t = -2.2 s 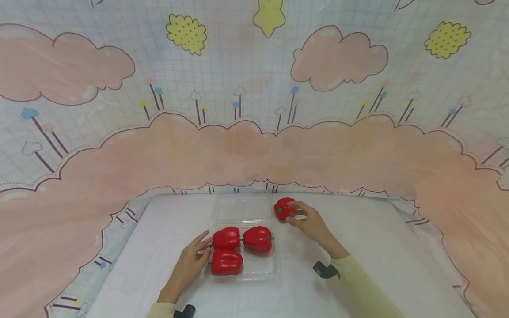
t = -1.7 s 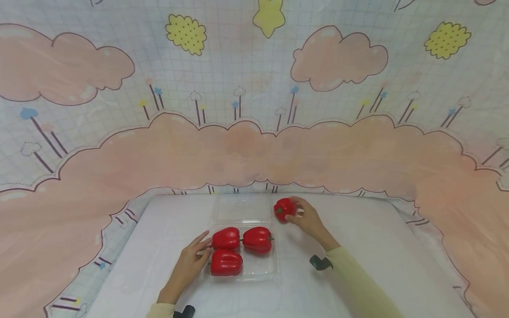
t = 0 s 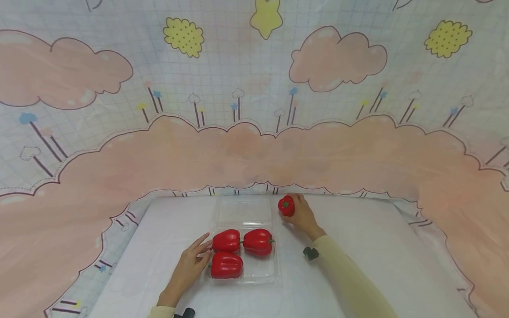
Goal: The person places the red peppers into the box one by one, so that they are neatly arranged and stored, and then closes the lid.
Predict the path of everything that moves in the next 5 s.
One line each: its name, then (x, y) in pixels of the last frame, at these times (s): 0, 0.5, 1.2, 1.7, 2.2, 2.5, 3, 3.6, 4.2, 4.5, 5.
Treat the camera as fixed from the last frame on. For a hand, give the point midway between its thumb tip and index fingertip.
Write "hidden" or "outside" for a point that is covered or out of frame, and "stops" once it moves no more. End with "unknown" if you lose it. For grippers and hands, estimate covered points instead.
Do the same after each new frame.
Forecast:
red bell pepper: (286, 207) (288, 206) (289, 202) (286, 202) (281, 208) (278, 213) (274, 221) (271, 231) (266, 240) (264, 244) (261, 249)
right hand: (279, 206) (282, 205) (281, 200) (279, 200) (276, 205) (273, 209) (269, 219) (265, 228) (259, 237) (257, 243) (255, 246)

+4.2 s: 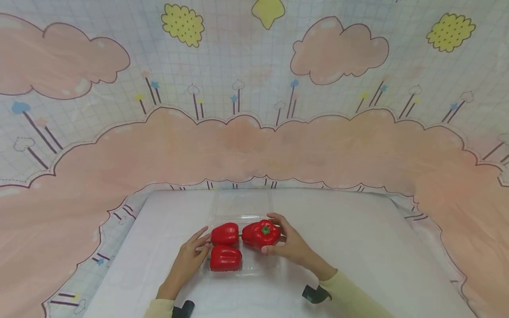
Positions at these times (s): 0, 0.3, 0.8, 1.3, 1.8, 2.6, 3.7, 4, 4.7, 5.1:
red bell pepper: (266, 234) (263, 238) (260, 243) (258, 249) (257, 253) (257, 255) stops
right hand: (259, 231) (256, 237) (254, 239) (250, 245) (245, 251) (249, 252) (247, 255) (247, 255) (257, 234) (262, 221)

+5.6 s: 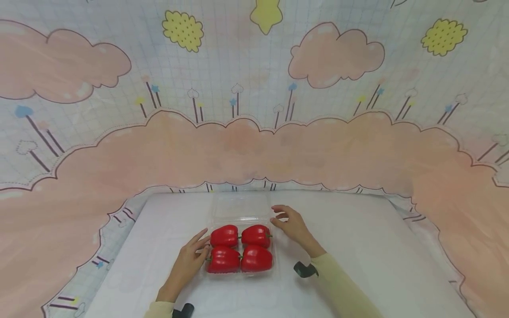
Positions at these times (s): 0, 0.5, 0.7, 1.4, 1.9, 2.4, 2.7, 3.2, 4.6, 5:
left hand: (205, 242) (206, 242) (206, 241) (206, 241) (206, 242) (207, 243) (207, 242) (204, 240) (198, 175) (203, 171)
right hand: (266, 214) (271, 205) (271, 203) (269, 204) (265, 205) (267, 201) stops

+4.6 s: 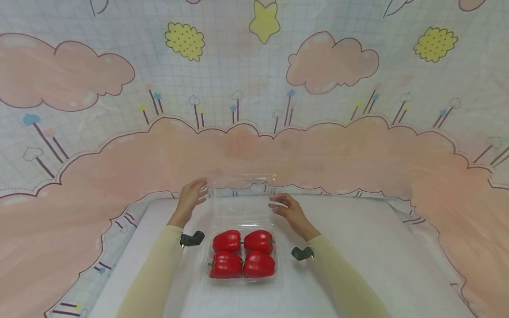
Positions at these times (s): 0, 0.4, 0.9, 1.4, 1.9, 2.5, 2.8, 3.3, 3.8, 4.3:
left hand: (199, 179) (204, 176) (205, 178) (203, 180) (202, 185) (202, 190) (201, 193) (200, 200) (201, 204) (205, 205)
right hand: (268, 203) (267, 203) (268, 202) (271, 191) (270, 189) (271, 192) (269, 194) (268, 198) (269, 202) (270, 202)

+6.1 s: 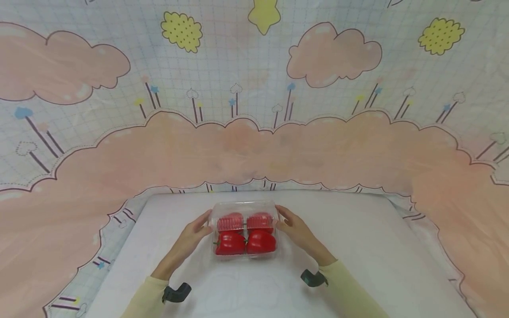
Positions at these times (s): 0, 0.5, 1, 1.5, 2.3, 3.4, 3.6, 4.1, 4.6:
left hand: (207, 218) (209, 221) (210, 227) (210, 234) (211, 240) (206, 244) stops
right hand: (269, 213) (268, 218) (268, 224) (266, 231) (268, 236) (274, 237) stops

